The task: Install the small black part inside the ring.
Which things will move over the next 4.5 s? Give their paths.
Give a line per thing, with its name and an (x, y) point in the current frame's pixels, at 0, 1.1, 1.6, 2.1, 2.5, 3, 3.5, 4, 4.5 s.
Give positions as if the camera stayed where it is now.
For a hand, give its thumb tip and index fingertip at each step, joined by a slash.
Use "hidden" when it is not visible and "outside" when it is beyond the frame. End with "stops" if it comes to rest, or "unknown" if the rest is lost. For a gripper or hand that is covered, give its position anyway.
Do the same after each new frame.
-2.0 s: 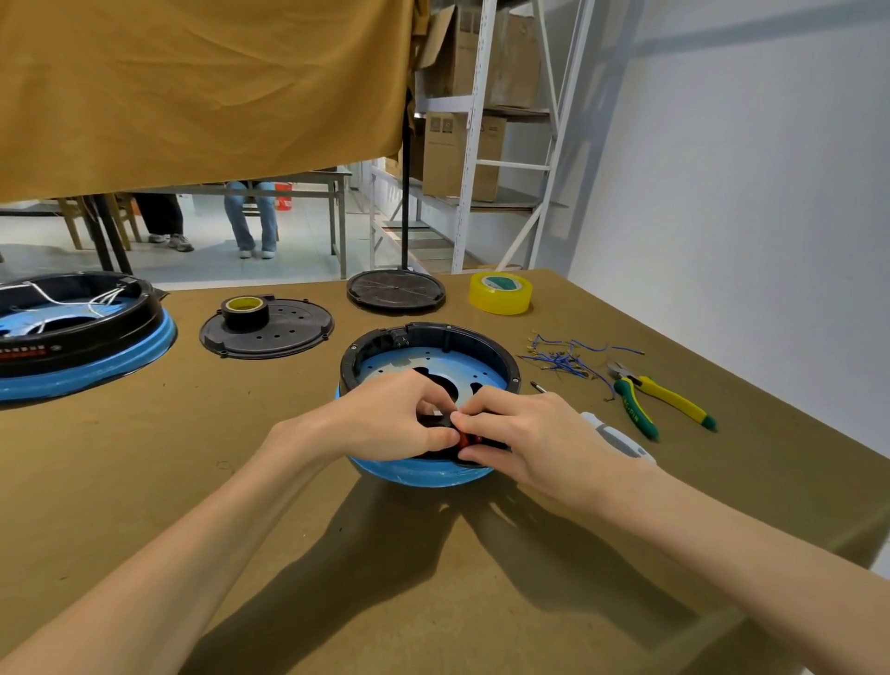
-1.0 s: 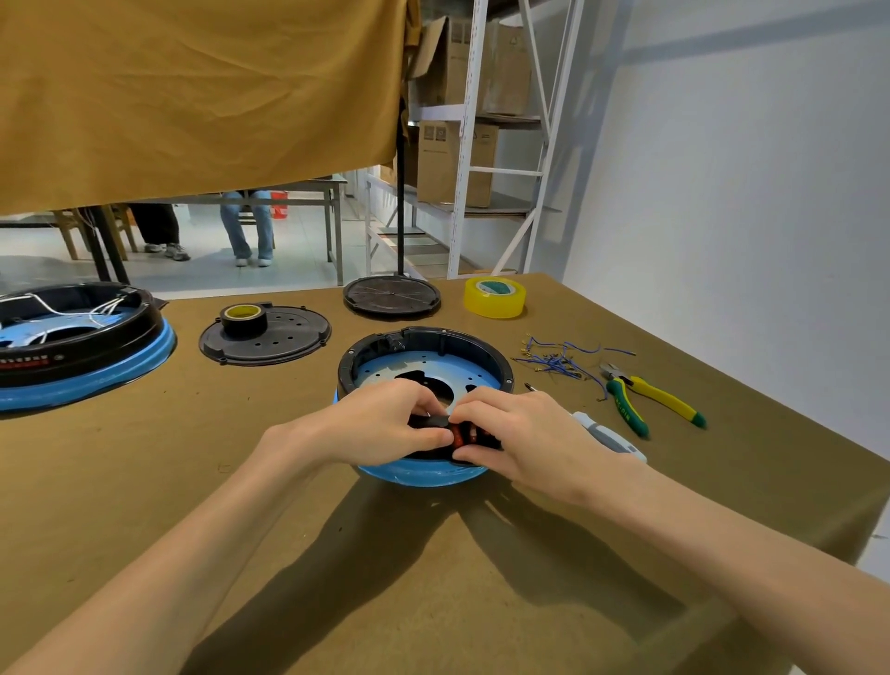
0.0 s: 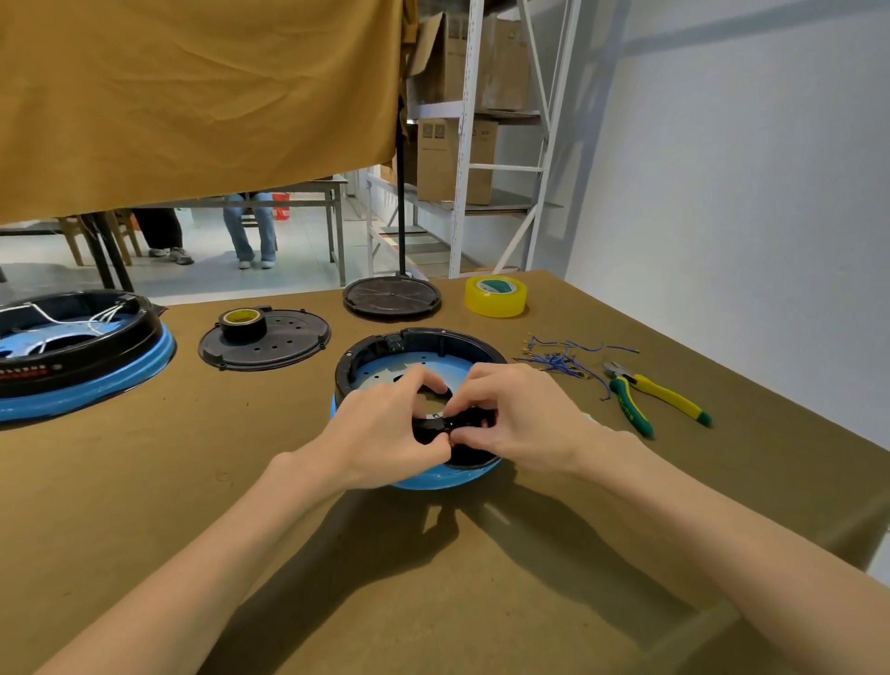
small black switch block with red buttons: (444, 429) (449, 423) (455, 428) (455, 431) (455, 433) (464, 434) stops
blue wire with brass connectors: (580, 345) (580, 345) (580, 345) (580, 345) (580, 345) (580, 345) (558, 348) (548, 347) (566, 350)
left hand: (455, 432)/(448, 390) (461, 420)/(452, 398) (462, 424)/(455, 405) (469, 435)/(454, 412) (466, 431)/(456, 389) (470, 436)/(451, 404) (467, 434)/(448, 416) (471, 429)/(444, 425) (471, 427)/(445, 426)
right hand: (452, 431)/(444, 412) (466, 422)/(487, 414) (463, 439)/(499, 419) (467, 429)/(496, 426) (467, 432)/(487, 425) (545, 345)/(546, 341) (552, 366)/(562, 360) (555, 359)/(551, 359) (583, 348)/(562, 345)

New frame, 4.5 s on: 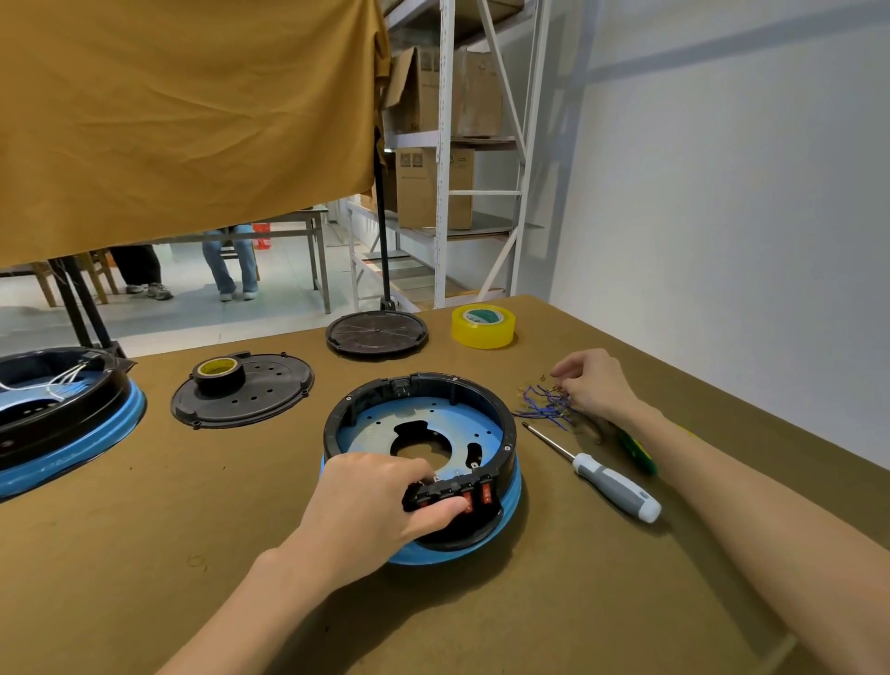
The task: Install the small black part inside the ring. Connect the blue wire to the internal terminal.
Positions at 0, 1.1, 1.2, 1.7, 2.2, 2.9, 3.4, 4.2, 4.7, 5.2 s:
round black and blue housing: (421, 463) (421, 464) (422, 464) (423, 468) (423, 468) (423, 490) (475, 481) (458, 529) stops
small black switch block with red buttons: (460, 493) (460, 492) (461, 493) (455, 503) (455, 503) (455, 503) (386, 460) (381, 462) (385, 459) (389, 457)
blue wire with brass connectors: (558, 385) (561, 375) (563, 369) (472, 387) (464, 456) (488, 450) (480, 470) (510, 484) (466, 500) (437, 472)
left hand: (465, 493)/(437, 484) (467, 494)/(433, 488) (466, 496)/(433, 488) (412, 379)/(428, 414) (390, 390)/(407, 400) (400, 438)/(396, 438) (400, 447)/(388, 418) (389, 418)/(398, 401) (416, 448)/(425, 463) (375, 436)/(395, 424)
right hand: (574, 382)/(553, 379) (540, 366)/(543, 358) (540, 357)/(543, 349) (466, 396)/(465, 379) (435, 391)/(433, 419) (502, 369)/(497, 404) (470, 390)/(478, 419) (468, 385)/(489, 427) (430, 430)/(432, 461) (419, 457)/(425, 479)

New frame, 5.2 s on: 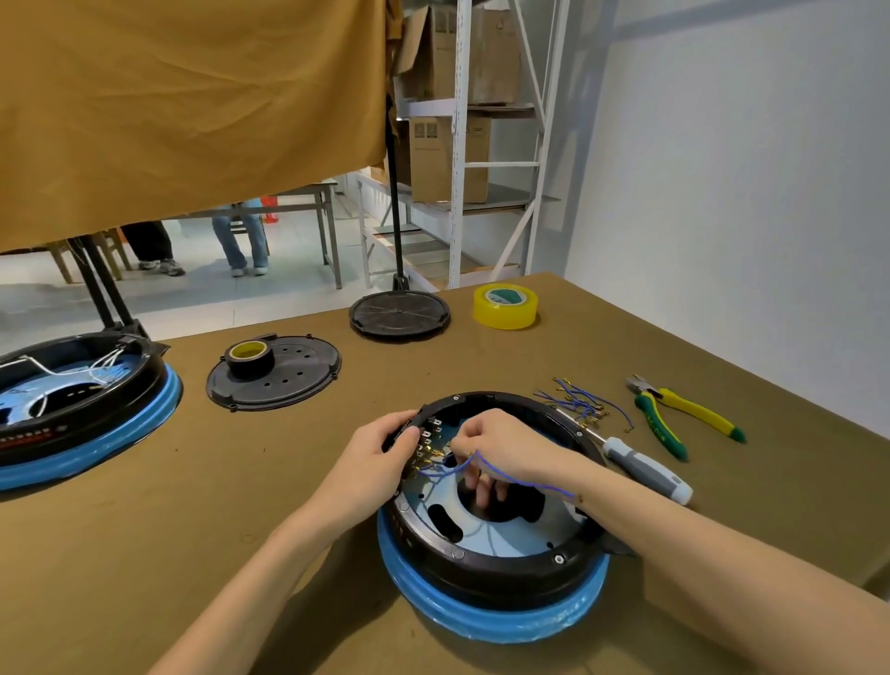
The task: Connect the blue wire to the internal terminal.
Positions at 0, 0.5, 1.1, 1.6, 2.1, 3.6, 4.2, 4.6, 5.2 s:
blue wire with brass connectors: (481, 461) (481, 461) (480, 461) (480, 475) (482, 473) (481, 482) (456, 475) (463, 480) (459, 482)
left hand: (412, 422)/(431, 410) (411, 421)/(416, 404) stops
right hand: (454, 442)/(462, 463) (450, 433)/(458, 457) (446, 432)/(452, 455) (438, 430)/(446, 441) (438, 429)/(452, 446) (433, 443)/(433, 449) (435, 441)/(425, 448) (442, 440)/(443, 452) (442, 442)/(436, 455)

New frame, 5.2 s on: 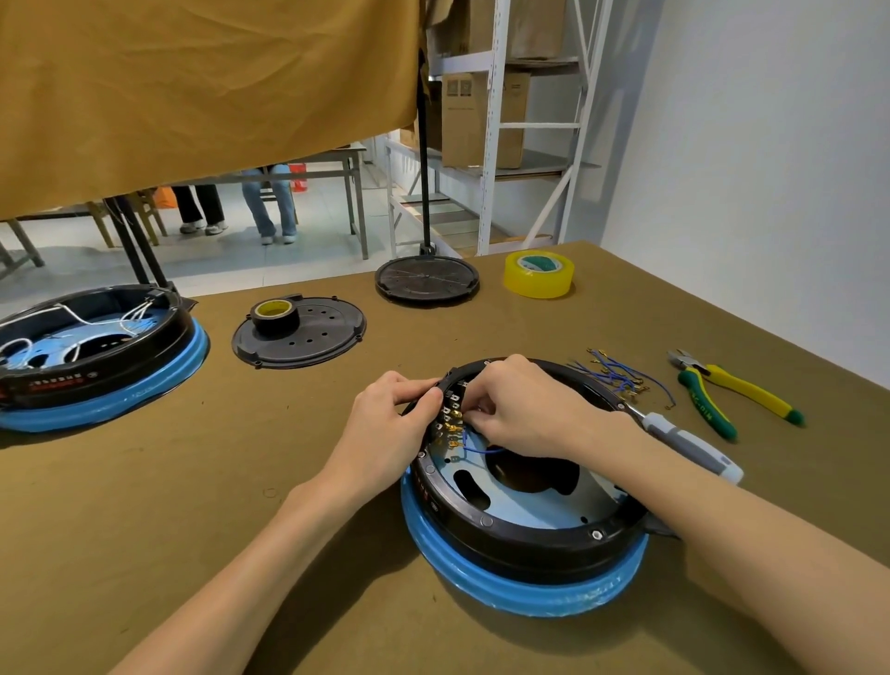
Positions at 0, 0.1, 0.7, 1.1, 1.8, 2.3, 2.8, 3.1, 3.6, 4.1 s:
blue wire with brass connectors: (487, 450) (488, 451) (491, 448) (490, 448) (485, 456) (470, 451) (472, 456) (473, 458) (474, 440) (474, 421)
right hand: (470, 408)/(464, 421) (472, 408)/(461, 419) (471, 407)/(464, 417) (473, 408)/(463, 417) (459, 409)/(461, 419) (456, 406)/(467, 415) (457, 407)/(469, 422) (452, 408)/(460, 423) (451, 417)/(451, 417) (453, 426)/(454, 424)

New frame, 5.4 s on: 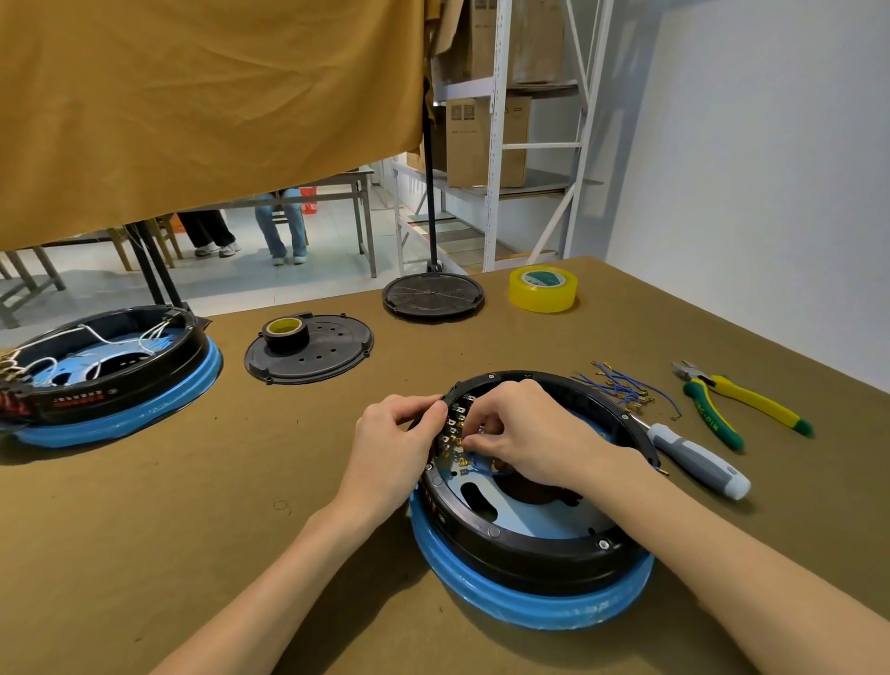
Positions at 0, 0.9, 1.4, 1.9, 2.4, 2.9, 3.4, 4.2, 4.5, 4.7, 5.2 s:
blue wire with brass connectors: (488, 465) (473, 461) (480, 467) (619, 457) (619, 466) (620, 475) (620, 485) (635, 482) (634, 483) (599, 479) (521, 470)
left hand: (436, 399)/(441, 387) (444, 397)/(441, 407) (444, 397)/(443, 410) (444, 396)/(443, 409) (443, 394)/(443, 417) (444, 395)/(443, 415) (440, 398)/(442, 410) (440, 404)/(442, 408) (440, 403)/(443, 409) (445, 405)/(446, 415) (451, 415)/(438, 436)
right hand: (460, 433)/(462, 437) (462, 431)/(461, 433) (462, 431)/(462, 436) (461, 429)/(466, 430) (472, 432)/(472, 430) (461, 435)/(458, 436) (461, 431)/(456, 431) (470, 432)/(473, 447) (472, 436)/(473, 441) (466, 439)/(467, 449) (477, 453)/(480, 461)

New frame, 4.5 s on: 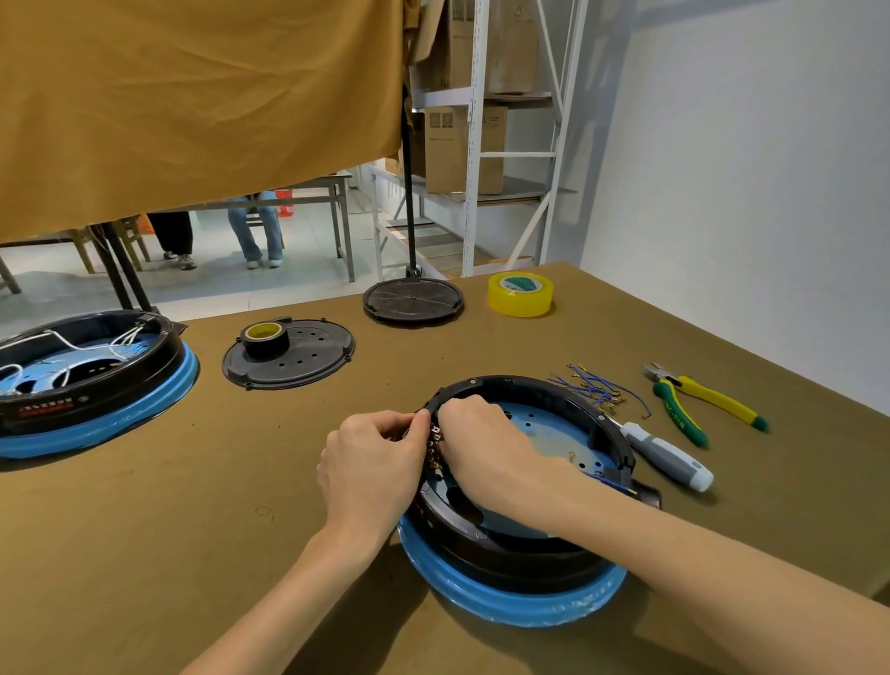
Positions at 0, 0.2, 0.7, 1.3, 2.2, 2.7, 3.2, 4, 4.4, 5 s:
blue wire with brass connectors: (608, 479) (575, 476) (502, 469) (494, 477) (505, 470) (543, 513) hidden hidden hidden hidden
left hand: (423, 406)/(425, 412) (429, 408)/(429, 417) (434, 417)/(421, 438) (432, 418)/(427, 443) (432, 417)/(427, 435) (431, 417)/(429, 433) (430, 417)/(430, 442) (429, 438)/(418, 467) (432, 437)/(421, 463) (436, 439)/(422, 464)
right hand: (454, 437)/(456, 442) (448, 441)/(449, 450) (460, 453)/(462, 462) (453, 453)/(453, 459) (475, 427)/(476, 436) (432, 457)/(439, 467) (437, 455)/(442, 464) (432, 459)/(430, 459) (433, 464)/(431, 464) (439, 470)/(437, 467)

